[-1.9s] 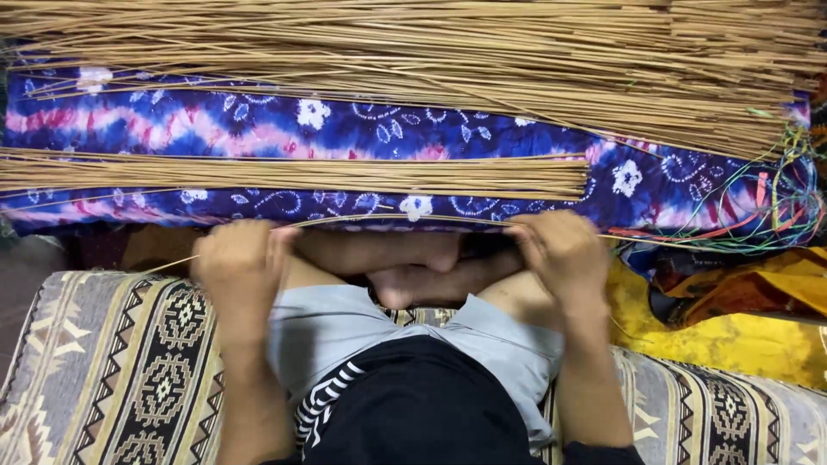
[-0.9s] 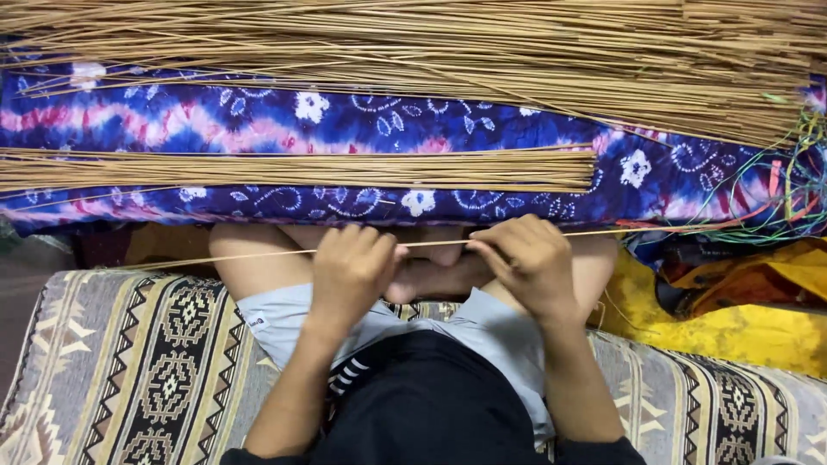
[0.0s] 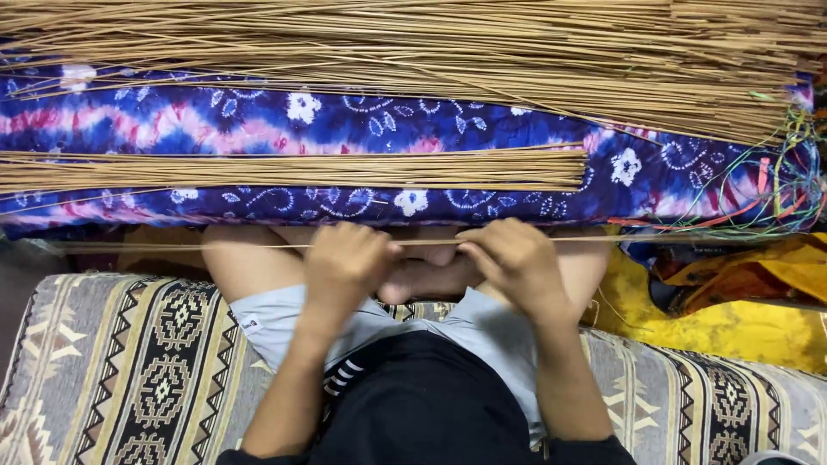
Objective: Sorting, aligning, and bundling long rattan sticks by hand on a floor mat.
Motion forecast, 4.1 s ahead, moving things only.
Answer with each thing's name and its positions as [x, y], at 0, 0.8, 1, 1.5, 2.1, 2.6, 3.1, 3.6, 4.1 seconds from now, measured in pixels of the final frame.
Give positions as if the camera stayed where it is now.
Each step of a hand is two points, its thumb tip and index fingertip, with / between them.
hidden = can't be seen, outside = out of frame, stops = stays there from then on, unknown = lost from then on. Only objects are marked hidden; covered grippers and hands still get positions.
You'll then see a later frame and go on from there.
small bundle of rattan sticks: [289, 171] [289, 171] [289, 171] [294, 168] [293, 173] [284, 181] [278, 185] [280, 181] [297, 176]
single thin rattan stick: [416, 242] [328, 221] [310, 207] hidden hidden hidden hidden hidden hidden
left hand: [393, 240]/[382, 249] [326, 219]/[310, 228] [337, 206]/[326, 207] [316, 166]/[301, 153] [312, 164]/[300, 154] [309, 170]/[299, 158] [310, 173]/[300, 162] [334, 200]/[308, 162] [304, 162]/[291, 178]
right hand: [460, 243]/[463, 241] [524, 207]/[525, 207] [520, 187]/[520, 186] [546, 168]/[557, 140] [537, 198]/[548, 158] [546, 207]/[563, 175] [544, 215]/[563, 186] [556, 200]/[569, 176] [559, 205]/[566, 173]

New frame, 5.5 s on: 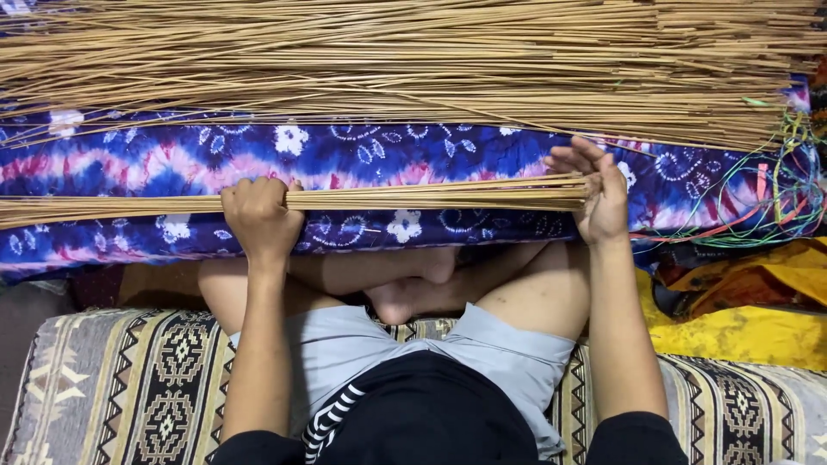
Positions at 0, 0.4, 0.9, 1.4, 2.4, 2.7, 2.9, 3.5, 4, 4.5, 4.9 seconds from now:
small bundle of rattan sticks: [292, 200] [288, 202] [286, 200] [289, 199] [292, 204] [292, 203] [289, 199] [286, 197] [286, 195] [280, 192] [274, 201]
left hand: [291, 185]/[280, 202] [286, 185]/[276, 201] [275, 176]/[267, 195] [326, 175]/[301, 193] [304, 182]/[299, 197] [304, 181]/[298, 194] [333, 182]/[311, 196] [354, 198]/[318, 196] [358, 196]/[321, 189] [368, 196]/[324, 189] [367, 203]/[318, 200]
right hand: [615, 155]/[577, 136] [547, 190]/[536, 191] [536, 193]/[534, 184] [504, 206]/[508, 179] [499, 214]/[494, 203] [499, 236]/[507, 220] [515, 206]/[520, 192] [611, 156]/[562, 135] [586, 160]/[529, 148] [568, 158]/[522, 151] [497, 208]/[506, 187]

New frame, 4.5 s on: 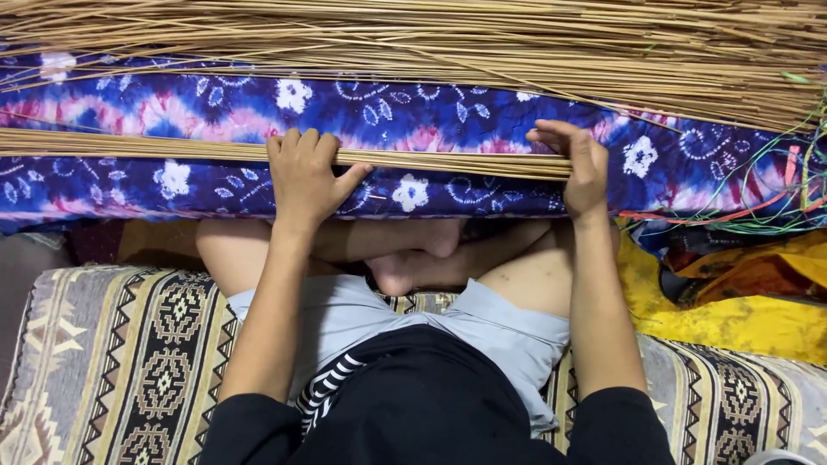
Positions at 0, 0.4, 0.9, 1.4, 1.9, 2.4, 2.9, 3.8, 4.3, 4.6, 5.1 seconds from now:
small bundle of rattan sticks: [287, 154] [281, 163] [275, 168] [289, 166] [294, 163] [296, 170] [285, 162] [277, 165] [288, 181] [295, 176] [299, 173]
left hand: [377, 163]/[333, 154] [376, 170]/[326, 165] [375, 171]/[325, 170] [372, 175]/[321, 171] [425, 178]/[421, 164] [421, 161]/[419, 173] [379, 178]/[364, 140] [406, 167]/[355, 149] [346, 187]/[331, 179] [301, 163]/[293, 178] [312, 153]/[306, 172]
right hand: [591, 129]/[541, 122] [511, 181]/[522, 159] [493, 188]/[513, 151] [497, 186]/[521, 170] [501, 187]/[520, 168] [498, 186]/[518, 169] [503, 191]/[525, 169] [564, 161]/[561, 133] [535, 150]/[549, 171] [539, 179]/[550, 164] [496, 193]/[517, 153]

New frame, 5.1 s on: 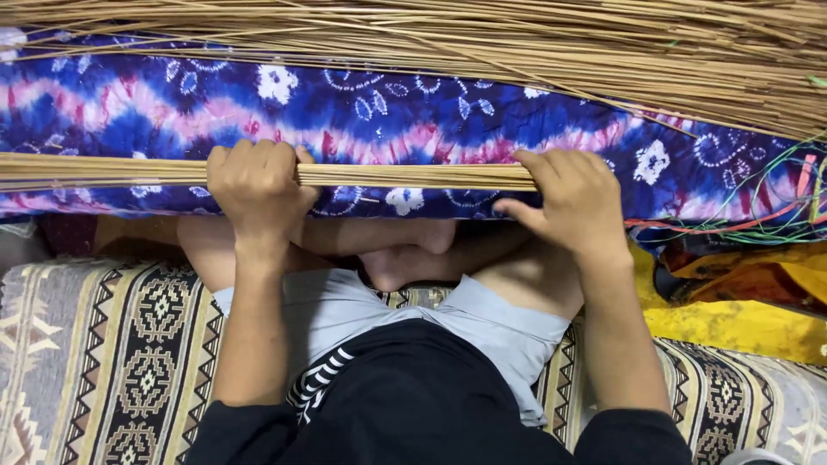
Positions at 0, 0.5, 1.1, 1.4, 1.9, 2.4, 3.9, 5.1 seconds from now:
small bundle of rattan sticks: [278, 174] [273, 163] [273, 174] [276, 173] [275, 166] [257, 151] [293, 167] [287, 165]
left hand: [292, 150]/[286, 171] [388, 199]/[370, 178] [434, 195]/[442, 206] [428, 193]/[442, 199] [376, 214]/[389, 221] [271, 204]/[233, 153] [285, 135]/[275, 164] [348, 164]/[322, 164]
right hand: [495, 200]/[520, 155] [499, 190]/[526, 165] [496, 196]/[527, 166] [496, 195]/[527, 168] [499, 196]/[527, 167] [503, 192]/[536, 166] [717, 145]/[632, 81] [498, 171]/[522, 144]

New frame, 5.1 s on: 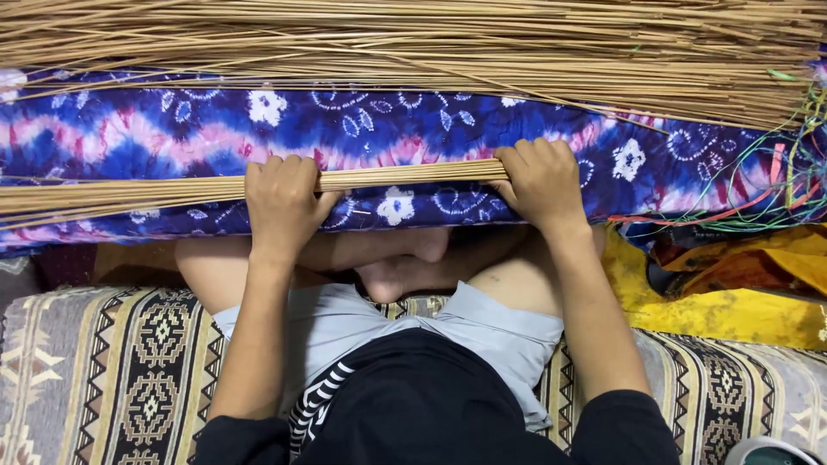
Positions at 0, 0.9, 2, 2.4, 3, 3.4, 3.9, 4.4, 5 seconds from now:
small bundle of rattan sticks: [278, 185] [254, 181] stops
single thin rattan stick: hidden hidden [294, 91] [377, 124] [338, 182] [323, 236] [348, 204] [318, 202] [214, 287]
left hand: [336, 181]/[311, 182] [353, 185]/[322, 160] [330, 147]/[313, 119] [334, 146]/[300, 108] [311, 165]/[302, 165] [312, 254]/[268, 264] [242, 245]/[232, 255] [223, 239]/[213, 258] [383, 262]/[370, 266]
right hand: [479, 179]/[500, 152] [483, 177]/[497, 147] [545, 102]/[542, 99] [635, 157]/[633, 161] [629, 204]/[629, 212] [591, 205]/[583, 202] [574, 222]/[566, 222] [535, 219]/[537, 221] [427, 257]/[420, 256]

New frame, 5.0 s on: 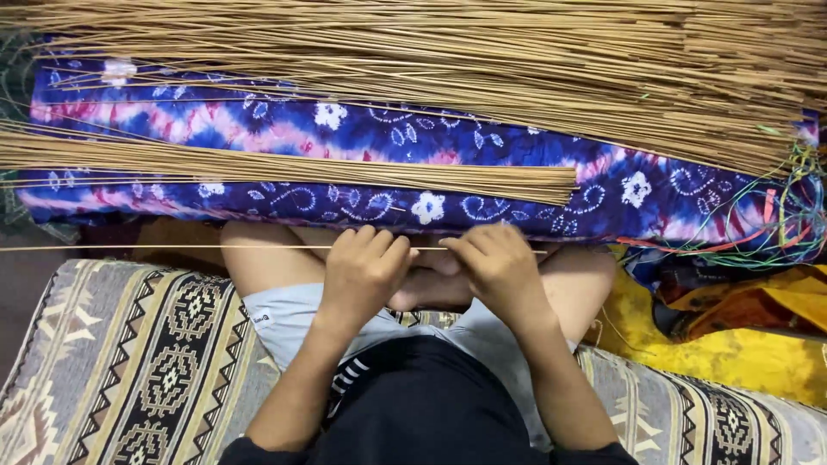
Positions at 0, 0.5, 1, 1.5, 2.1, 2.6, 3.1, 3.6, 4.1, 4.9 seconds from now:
single thin rattan stick: [265, 247] [405, 248] [385, 243] [323, 251] [297, 221] hidden hidden hidden hidden hidden
left hand: [415, 245]/[402, 248] [389, 245]/[373, 257] [386, 240]/[375, 246] [393, 242]/[381, 255] [392, 227]/[383, 221] [312, 169]/[303, 171] [333, 162]/[313, 146] [329, 163]/[311, 147] [367, 200]/[354, 177] [366, 169]/[352, 181]
right hand: [454, 247]/[448, 244] [460, 251]/[457, 249] [476, 247]/[485, 246] [462, 245]/[461, 245] [489, 238]/[483, 233] [532, 175]/[526, 166] [521, 199]/[528, 176] [523, 209]/[535, 191] [523, 208]/[531, 193] [698, 156]/[629, 113]

